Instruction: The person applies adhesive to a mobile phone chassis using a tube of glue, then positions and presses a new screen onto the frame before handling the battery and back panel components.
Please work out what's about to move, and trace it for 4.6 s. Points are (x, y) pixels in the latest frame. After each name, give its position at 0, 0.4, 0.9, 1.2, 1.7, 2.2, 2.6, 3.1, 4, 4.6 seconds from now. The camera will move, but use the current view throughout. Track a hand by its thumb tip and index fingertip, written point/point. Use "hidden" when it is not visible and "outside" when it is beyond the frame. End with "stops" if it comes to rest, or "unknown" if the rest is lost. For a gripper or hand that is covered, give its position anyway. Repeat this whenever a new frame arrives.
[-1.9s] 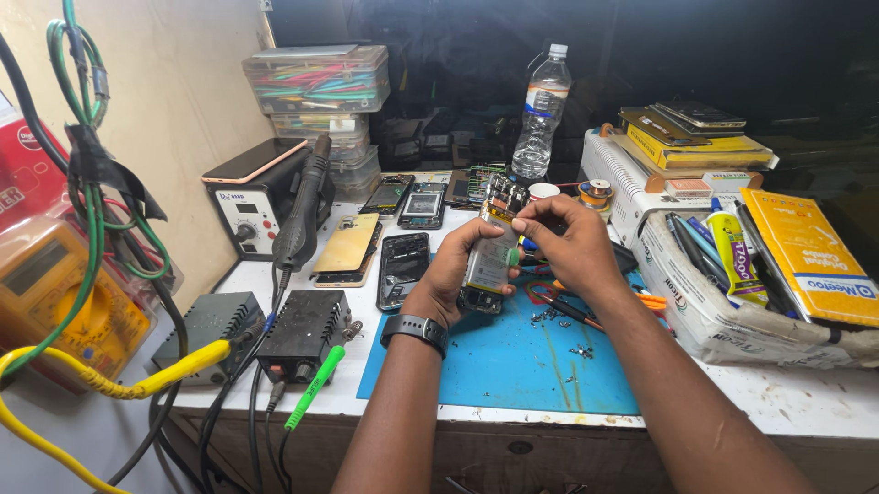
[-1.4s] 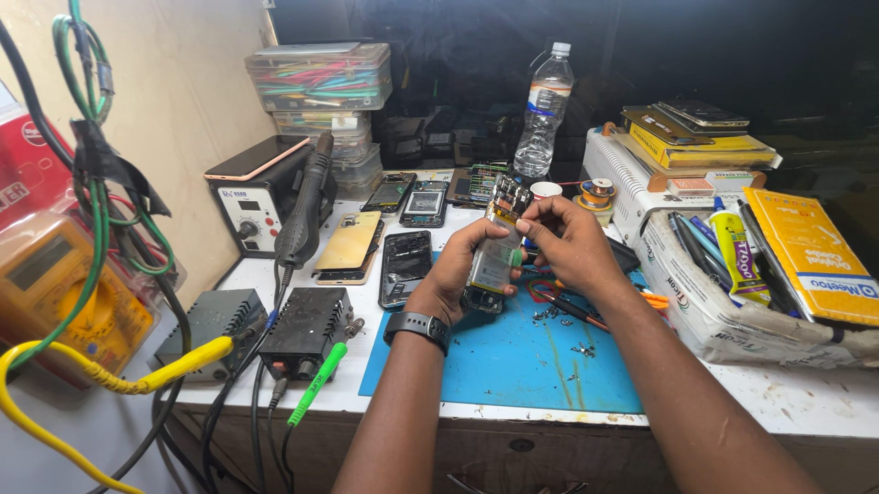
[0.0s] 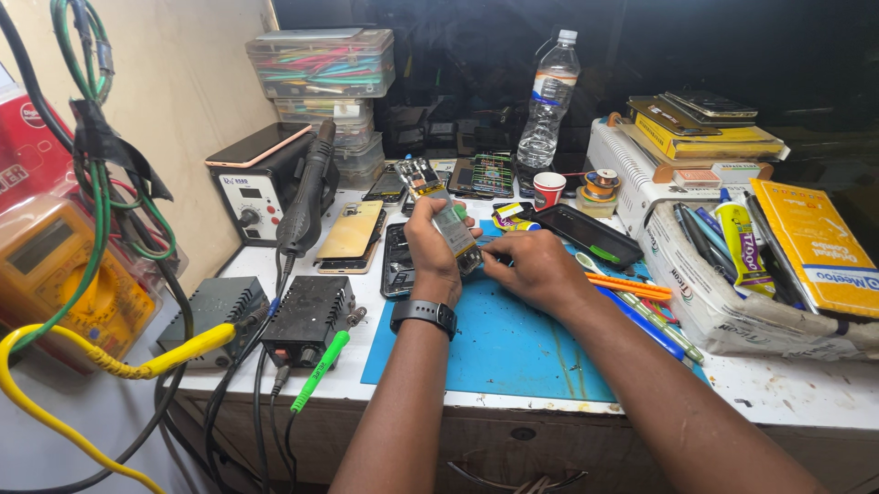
phone chassis with battery: (442, 220) (440, 217) (443, 218) (468, 230) (474, 231) (474, 228) (504, 203) (479, 223) (430, 233) (428, 230)
left hand: (435, 201)/(455, 200) (427, 196)/(452, 190) (381, 197)/(458, 175) (430, 190)/(482, 203) (442, 184)/(488, 198) (434, 193)/(484, 198) (407, 203)/(463, 197) (416, 190)/(467, 184) (344, 230)/(415, 200) (341, 227)/(408, 192)
right hand: (485, 262)/(486, 249) (491, 253)/(494, 254) (502, 235)/(497, 243) (485, 260)/(485, 234) (484, 266)/(486, 224) (482, 259)/(484, 222) (511, 220)/(507, 204) (486, 258)/(487, 215) (470, 288)/(493, 223) (467, 279)/(494, 220)

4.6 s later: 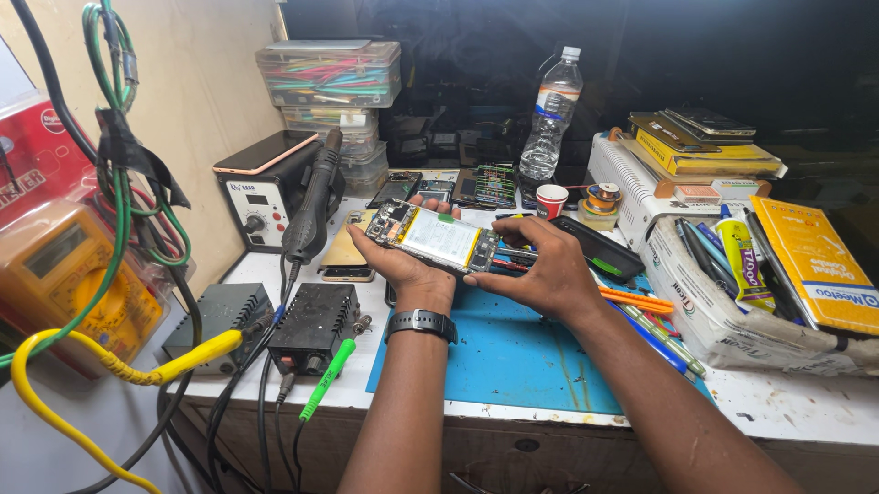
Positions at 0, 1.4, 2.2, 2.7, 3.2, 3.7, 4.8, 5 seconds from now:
phone chassis with battery: (433, 237) (456, 228) (570, 152) (593, 137) (603, 132) (555, 146) (554, 154) (559, 157)
phone screen with yellow film: hidden (441, 254) (447, 237) (419, 231) (444, 330) (836, 172) outside outside
orange Meetoo screen packet: (819, 263) (819, 263) (819, 263) (819, 263) (819, 263) (819, 263) (819, 263) outside
left hand: (346, 233)/(413, 200) (367, 207)/(438, 190) (363, 227)/(424, 202) (397, 202)/(412, 202) (439, 270)/(449, 283) (858, 169)/(731, 180) (877, 175)/(796, 142) outside/(818, 65)
right hand: (470, 287)/(498, 229) (487, 284)/(503, 233) (626, 187)/(549, 198) (646, 177)/(566, 182) (659, 175)/(582, 175) (608, 188)/(558, 192) (600, 197)/(551, 201) (603, 192)/(555, 200)

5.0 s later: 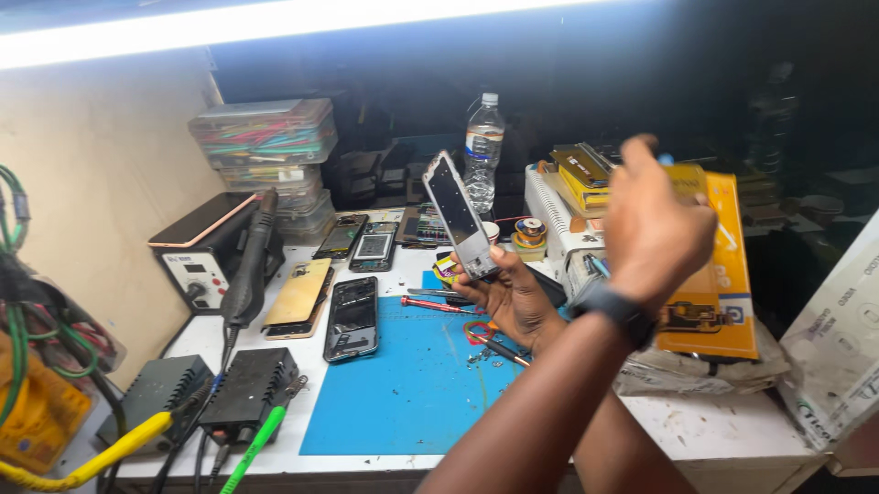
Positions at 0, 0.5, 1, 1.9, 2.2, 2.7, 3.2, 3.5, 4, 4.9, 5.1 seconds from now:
phone chassis with battery: (460, 217) (492, 206) (489, 203) (461, 217) (424, 256) (445, 290) (431, 297) (398, 293) (401, 300) (409, 316) (412, 317)
phone screen with yellow film: (694, 254) (357, 248) (362, 249) (323, 276) stops
orange Meetoo screen packet: (722, 268) (362, 257) (365, 254) (344, 274) stops
small blue glue cap: (471, 287) (471, 287) (471, 287) (471, 287) (471, 287) (471, 287) (471, 287) (471, 287) (471, 287) (482, 271) (479, 276)
left hand: (697, 199)/(642, 143) (309, 233)/(284, 235) (331, 239)/(311, 242) (406, 209)/(435, 215) (410, 250)/(418, 238) (419, 265)/(441, 261) (379, 258)/(445, 254) (341, 270)/(390, 248) (339, 263)/(399, 253) (421, 271)/(423, 276) (426, 281)/(428, 278)
right hand: (498, 247)/(464, 252) (524, 238)/(488, 243) (524, 237)/(486, 239) (516, 239)/(459, 249) (500, 246)/(448, 287) (466, 266)/(458, 269) (476, 261)/(476, 265) (581, 238)/(578, 228) (605, 222)/(598, 209) (473, 282)/(472, 260) (472, 277)/(468, 265)

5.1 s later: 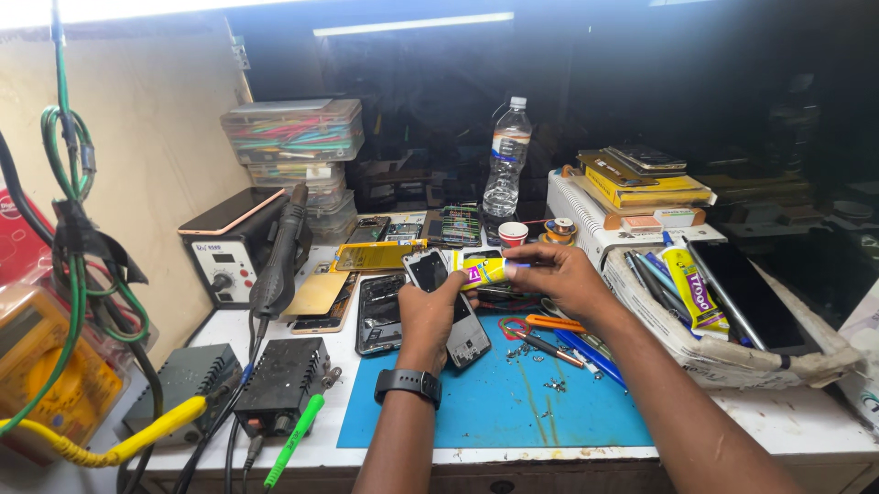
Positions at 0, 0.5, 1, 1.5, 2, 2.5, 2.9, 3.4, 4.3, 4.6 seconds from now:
phone chassis with battery: (449, 309) (446, 303) (432, 300) (428, 293) (440, 296) (433, 293) (432, 290) (470, 303) stops
yellow T7000 glue tube: (482, 272) (472, 264) (449, 259) (447, 245) (464, 253) (459, 260) (464, 258) (522, 300) (513, 300) (510, 298)
left hand: (466, 271)/(465, 270) (444, 266)/(454, 268) (422, 262)/(426, 263) (422, 255)/(427, 255) (436, 258)/(443, 261) (427, 258)/(431, 268) (435, 256)/(438, 264) (495, 282)/(491, 274) stops
right hand: (512, 268)/(506, 257) (511, 268)/(512, 272) (523, 262)/(521, 254) (495, 314)/(495, 296) (511, 259)/(511, 256) (510, 267)/(513, 276) (519, 265)/(521, 287) (513, 253)/(507, 283) (514, 261)/(508, 272) (515, 268)/(507, 268)

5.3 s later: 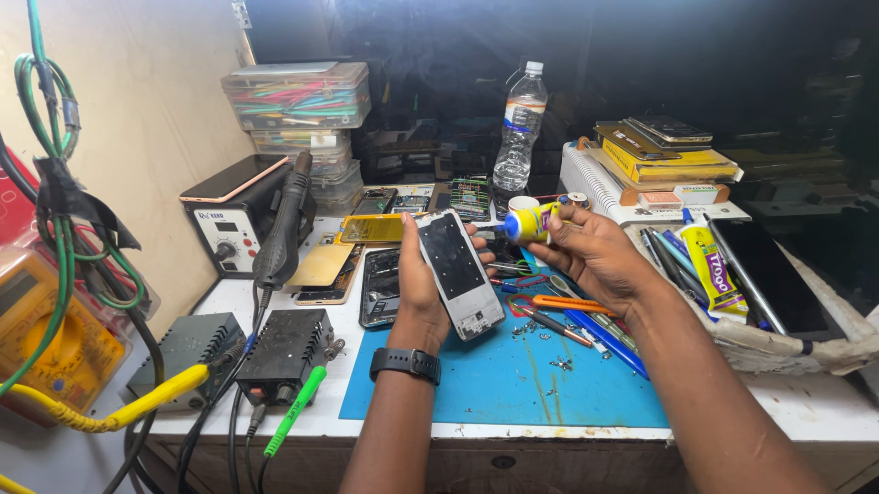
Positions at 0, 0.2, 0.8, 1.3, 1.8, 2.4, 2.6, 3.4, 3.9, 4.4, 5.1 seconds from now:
yellow T7000 glue tube: (532, 224) (529, 210) (478, 209) (459, 239) (461, 239) (464, 239) (465, 238) (461, 240) (458, 239) (456, 245) (457, 247)
right hand: (550, 219)/(537, 214) (554, 214)/(542, 192) (482, 225)/(479, 194) (464, 257)/(464, 220) (468, 256)/(469, 223) (469, 255)/(472, 222) (470, 255)/(473, 221) (467, 256)/(471, 224) (465, 257)/(467, 225) (463, 260)/(465, 227) (467, 262)/(462, 233)

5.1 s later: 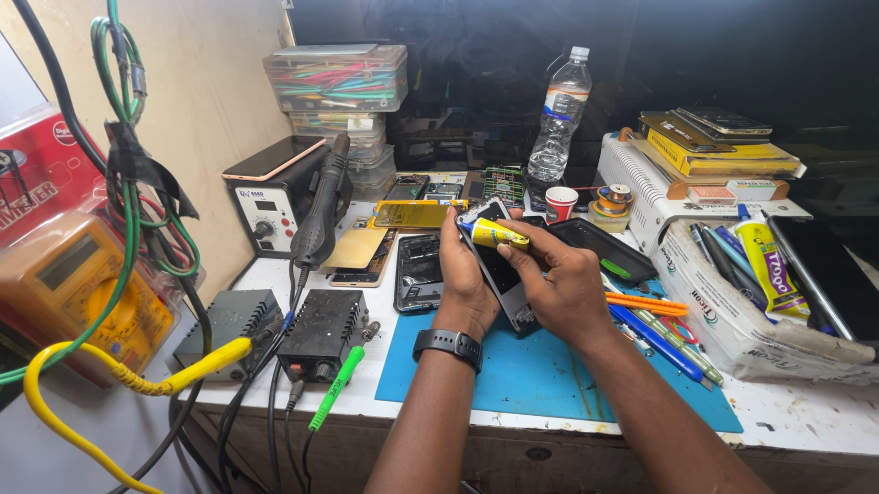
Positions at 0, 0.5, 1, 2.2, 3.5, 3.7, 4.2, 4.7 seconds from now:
phone chassis with battery: (501, 269) (511, 265) (518, 276) (519, 279) (518, 277) stops
yellow T7000 glue tube: (496, 235) (551, 184) (532, 212) (528, 217) (525, 220) (525, 220) (523, 221) (520, 225)
left hand: (446, 210)/(512, 203) (450, 207)/(526, 212) (481, 210)/(545, 221) (484, 212)/(546, 224) (481, 209)/(543, 221) (481, 209)/(543, 222) (479, 209)/(540, 217) (474, 207)/(535, 212)
right hand: (505, 250)/(501, 221) (557, 199)/(552, 175) (556, 224)/(545, 201) (544, 227)/(540, 207) (539, 228)/(537, 208) (539, 229)/(537, 209) (536, 232)/(535, 211) (538, 233)/(532, 215)

